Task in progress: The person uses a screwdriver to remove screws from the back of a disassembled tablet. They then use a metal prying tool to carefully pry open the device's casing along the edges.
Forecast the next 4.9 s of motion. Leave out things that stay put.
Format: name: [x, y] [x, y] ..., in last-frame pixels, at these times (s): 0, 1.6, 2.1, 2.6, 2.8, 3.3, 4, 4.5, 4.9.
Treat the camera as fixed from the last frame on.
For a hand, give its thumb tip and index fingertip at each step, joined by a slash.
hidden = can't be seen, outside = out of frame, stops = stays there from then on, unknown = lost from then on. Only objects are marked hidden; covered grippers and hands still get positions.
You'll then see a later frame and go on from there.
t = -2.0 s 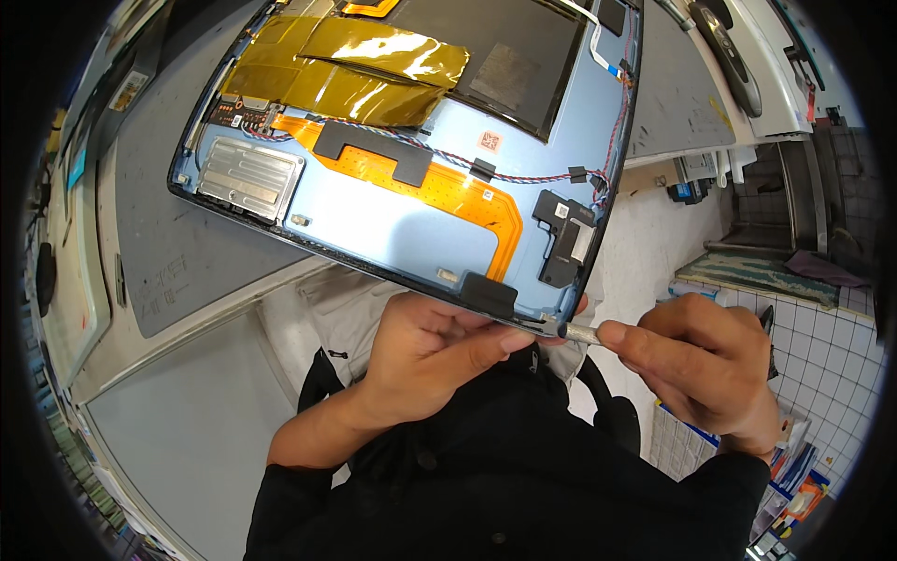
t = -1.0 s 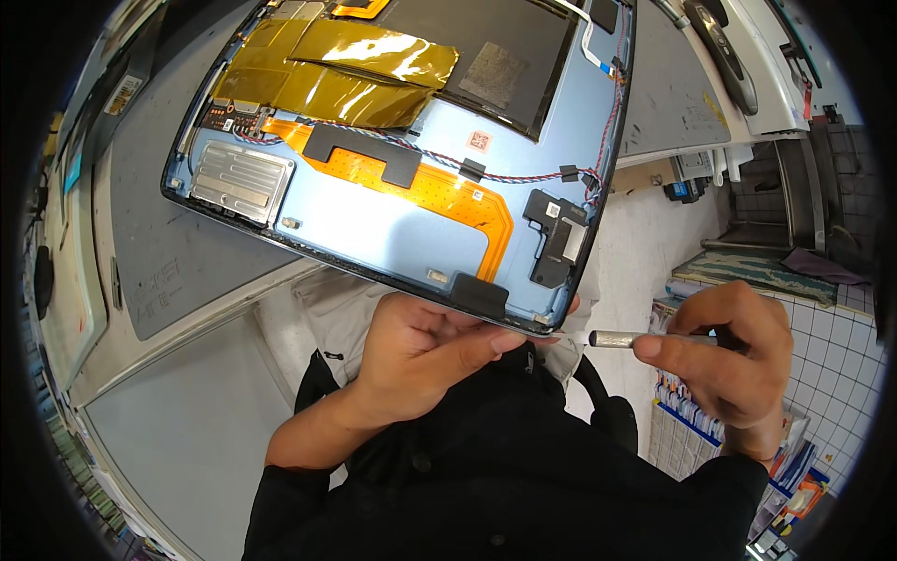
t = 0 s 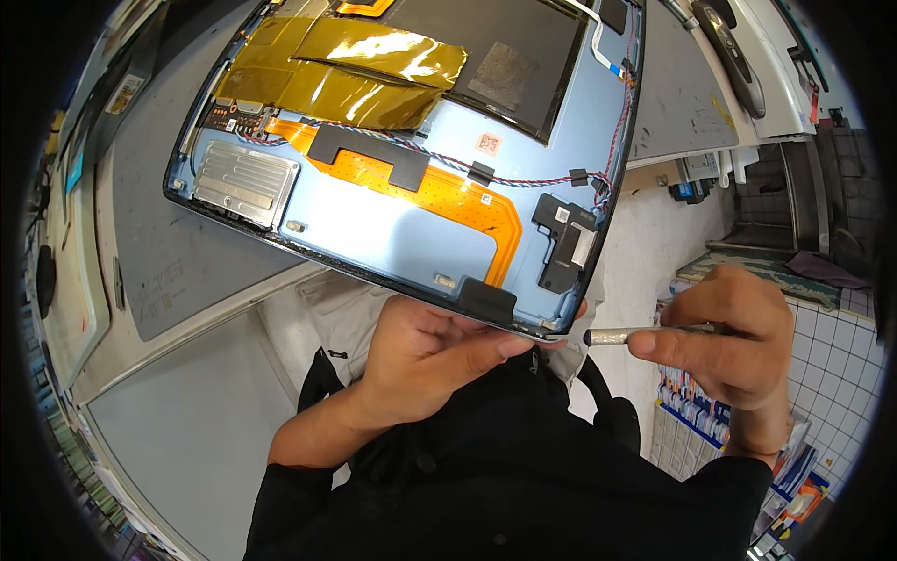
opened blue tablet chassis: [423, 129] [427, 131] [424, 140] [423, 155] [417, 158] [418, 150] [417, 152] [421, 144] [425, 137]
silver metal prying tool: [624, 337] [616, 339] [611, 346] [598, 352] [594, 356] [607, 352] [613, 349] [614, 344] [600, 340]
left hand: [534, 346]/[530, 358] [533, 344]/[528, 357] [526, 348]/[544, 314] [517, 361]/[541, 325] [511, 363]/[534, 327] [519, 353]/[532, 339] [521, 353]/[526, 343] unknown
right hand: [658, 367]/[640, 347] [652, 379]/[635, 355] [645, 385]/[626, 356] [626, 384]/[608, 365] [624, 388]/[607, 370] [639, 385]/[618, 367] [652, 370]/[635, 348] [649, 363]/[634, 346] [641, 370]/[624, 340]

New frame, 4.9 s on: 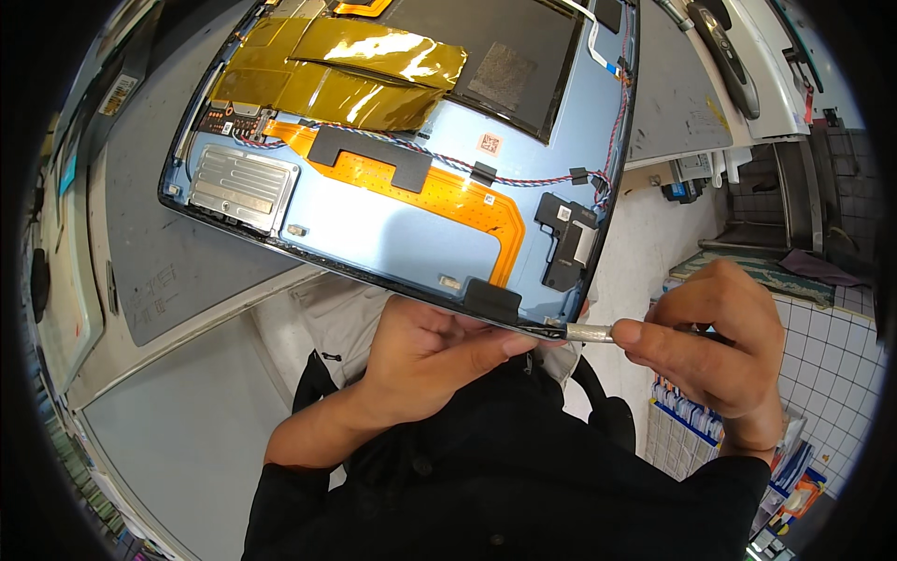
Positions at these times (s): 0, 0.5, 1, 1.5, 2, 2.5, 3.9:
opened blue tablet chassis: [423, 128] [420, 130] [415, 131] [406, 147] stops
silver metal prying tool: [603, 334] [614, 338] [618, 337] [611, 347] [611, 350] [611, 349] [604, 355]
left hand: [523, 351]/[551, 306] [522, 349]/[546, 305] [517, 345]/[535, 304] [510, 349]/[515, 344] stops
right hand: [645, 364]/[629, 332] [654, 364]/[638, 337] [660, 364]/[643, 336] [648, 372]/[639, 337] [642, 379]/[633, 344] [640, 378]/[636, 341] [647, 387]/[631, 347]

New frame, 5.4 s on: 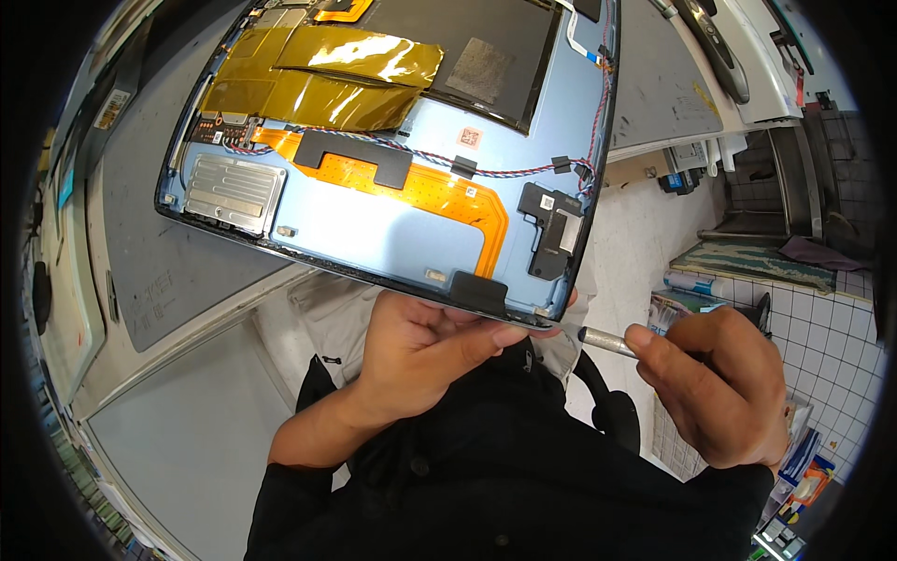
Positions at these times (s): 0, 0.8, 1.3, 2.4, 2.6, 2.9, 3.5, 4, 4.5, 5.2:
opened blue tablet chassis: [405, 125] [399, 132] [400, 137] [397, 144] [401, 144] [406, 132] [411, 138] [455, 115] [429, 108] [422, 114]
silver metal prying tool: [615, 344] [604, 343] [608, 346] [602, 350] [608, 350] [618, 332] [546, 418] [604, 339] [577, 312] [573, 309]
left hand: [514, 339]/[529, 310] [522, 342]/[538, 311] [519, 343]/[531, 316] [508, 347]/[521, 316] [513, 344]/[524, 313] [509, 341]/[523, 304] [461, 323]/[505, 293] [543, 349]/[581, 269] [516, 329]/[556, 234] [429, 366]/[509, 281]
right hand: [661, 372]/[644, 338] [654, 376]/[636, 336] [658, 381]/[640, 339] [647, 388]/[632, 347] [656, 387]/[638, 342] [645, 362]/[635, 319] [567, 349]/[577, 310] [625, 300]/[653, 277] [623, 292]/[640, 275] [599, 306]/[615, 288]

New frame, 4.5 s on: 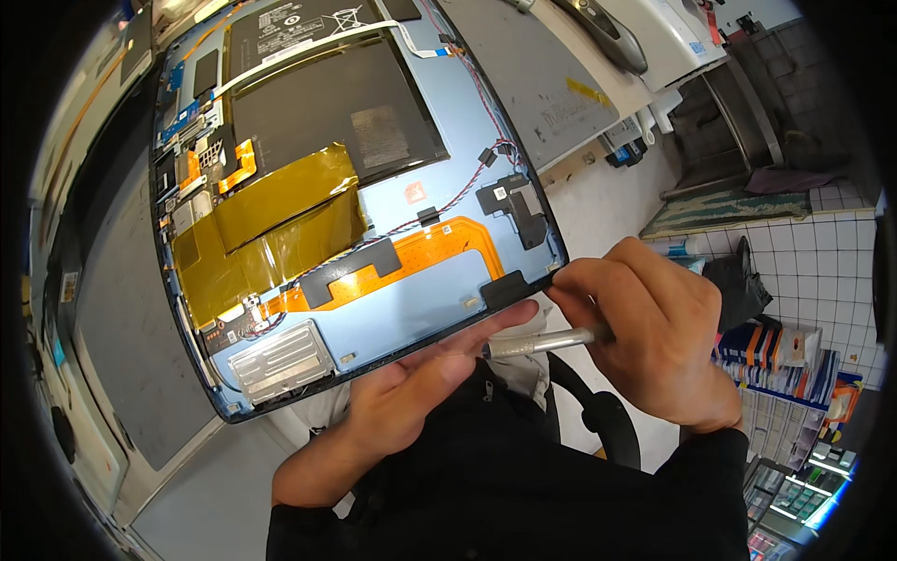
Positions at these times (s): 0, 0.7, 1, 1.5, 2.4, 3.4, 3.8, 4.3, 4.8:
opened blue tablet chassis: [334, 196] [331, 202] [310, 204] [310, 205] [318, 205] [307, 222] [302, 224] stops
silver metal prying tool: [533, 344] [527, 343] [467, 363] [521, 341] [524, 363] [513, 407] [542, 398] [523, 409] [535, 403]
left hand: [469, 383]/[490, 277] [412, 424]/[456, 336] [389, 434]/[428, 344] [401, 424]/[435, 304] [412, 417]/[463, 307] [406, 442]/[466, 338] [399, 432]/[466, 350] [387, 450]/[464, 348] [384, 451]/[464, 340]
right hand: [576, 310]/[587, 291] [555, 330]/[562, 313] [517, 342]/[517, 329] [549, 326]/[545, 312] [553, 334]/[552, 318] [576, 360]/[556, 325] [587, 354]/[561, 317] [586, 348]/[558, 314] [590, 354]/[563, 319]

